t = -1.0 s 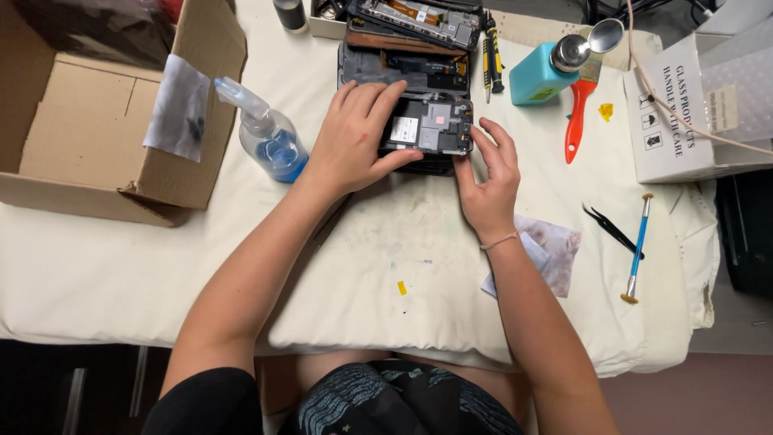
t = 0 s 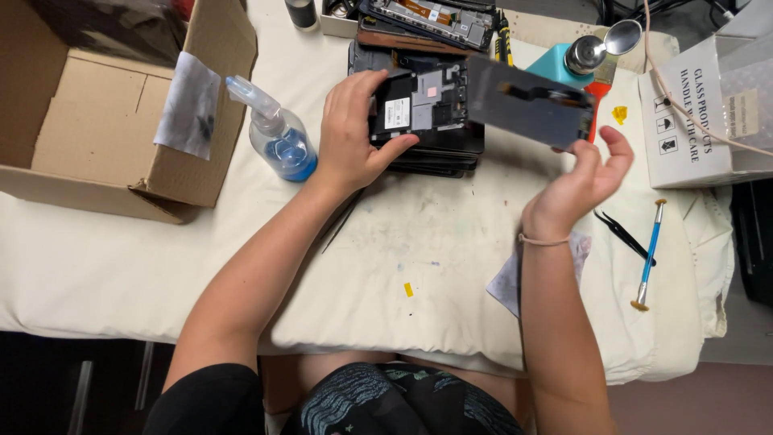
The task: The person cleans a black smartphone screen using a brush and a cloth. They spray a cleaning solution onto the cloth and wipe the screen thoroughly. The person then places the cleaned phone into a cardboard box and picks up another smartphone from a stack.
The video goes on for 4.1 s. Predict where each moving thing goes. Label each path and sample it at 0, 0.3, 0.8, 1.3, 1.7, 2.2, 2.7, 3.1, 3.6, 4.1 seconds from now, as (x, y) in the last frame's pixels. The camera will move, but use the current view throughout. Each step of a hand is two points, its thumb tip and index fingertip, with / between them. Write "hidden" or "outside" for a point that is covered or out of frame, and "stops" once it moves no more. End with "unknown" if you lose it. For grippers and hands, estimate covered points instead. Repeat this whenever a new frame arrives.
black smartphone screen panel with flex cable: (529, 104) (544, 95) (493, 120) (482, 143) (467, 156) (417, 136) (420, 144) (421, 146) (415, 137) (491, 247)
opened phone chassis with white label: (413, 100) (405, 120) stops
left hand: (415, 135)/(384, 75) (432, 143)/(402, 84) (429, 122)/(440, 93) (384, 129)/(426, 136) (388, 122)/(410, 122) (362, 82)/(477, 142) (371, 86)/(467, 140) (373, 85)/(467, 136) (358, 80)/(464, 127) (432, 202)/(450, 179)
right hand: (578, 147)/(600, 133) (588, 149)/(612, 135) (560, 149)/(576, 126) (543, 150)/(548, 161) (517, 181)/(536, 186) (433, 240)/(424, 202) (387, 266)/(416, 193) (423, 268)/(458, 183) (473, 233)/(507, 204) (528, 241)/(529, 246)

